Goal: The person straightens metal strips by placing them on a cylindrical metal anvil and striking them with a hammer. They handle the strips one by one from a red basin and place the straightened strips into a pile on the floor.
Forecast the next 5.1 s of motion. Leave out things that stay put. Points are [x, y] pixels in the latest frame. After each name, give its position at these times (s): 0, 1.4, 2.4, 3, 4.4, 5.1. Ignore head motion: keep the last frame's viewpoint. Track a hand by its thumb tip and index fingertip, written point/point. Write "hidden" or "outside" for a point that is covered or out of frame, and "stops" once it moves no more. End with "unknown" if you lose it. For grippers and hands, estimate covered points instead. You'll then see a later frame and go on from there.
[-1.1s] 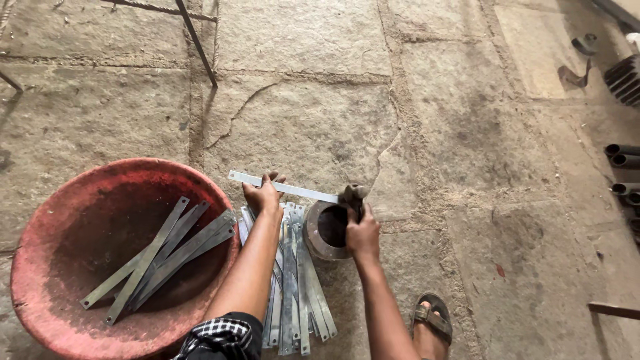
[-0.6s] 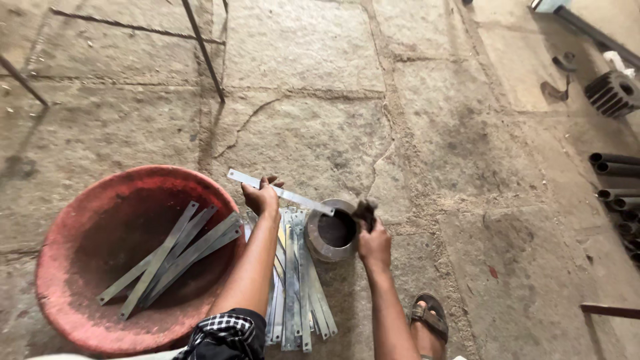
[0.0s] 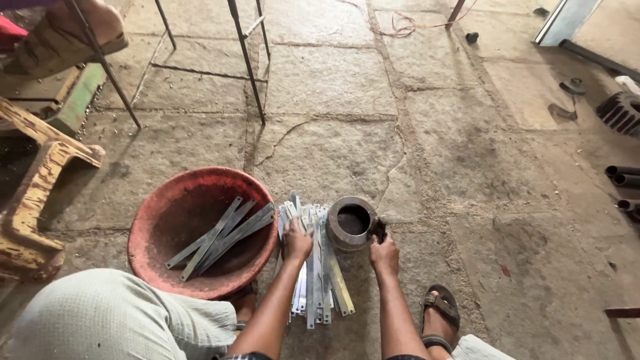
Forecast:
ball-peen hammer: [380, 235] [376, 242] [378, 242] [377, 242] [368, 192] [384, 202]
silver metal strip: [302, 250] [309, 283] stops
yellowish metal strip: hidden hidden [245, 231] [244, 212] [306, 194] [317, 171]
left hand: [313, 227]/[300, 218] [329, 195]/[327, 187] [246, 223]/[246, 223] [245, 206]/[241, 204] [327, 202]/[326, 195] [310, 161]/[306, 159]
right hand: [375, 235]/[383, 236] [373, 243]/[384, 244] [369, 238]/[375, 254] [370, 239]/[375, 250] [363, 198]/[363, 197] [381, 203]/[380, 206]

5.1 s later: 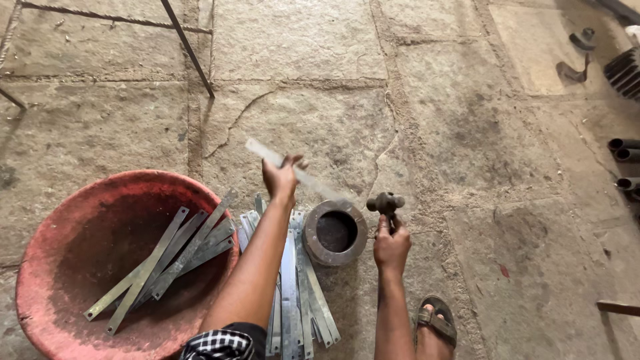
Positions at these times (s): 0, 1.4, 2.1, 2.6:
ball-peen hammer: [387, 212] [371, 221] [371, 221] [369, 213]
yellowish metal strip: [298, 174] [281, 238] [269, 256] hidden
grey metal strip: [193, 245] [193, 245] [197, 237] [283, 201]
left hand: [287, 155]/[281, 151] [284, 210]/[282, 209] [223, 199]/[213, 200] [318, 208]/[317, 205]
right hand: [383, 215]/[381, 215] [367, 222]/[373, 220] [366, 224]/[372, 222] [366, 217]/[370, 210]

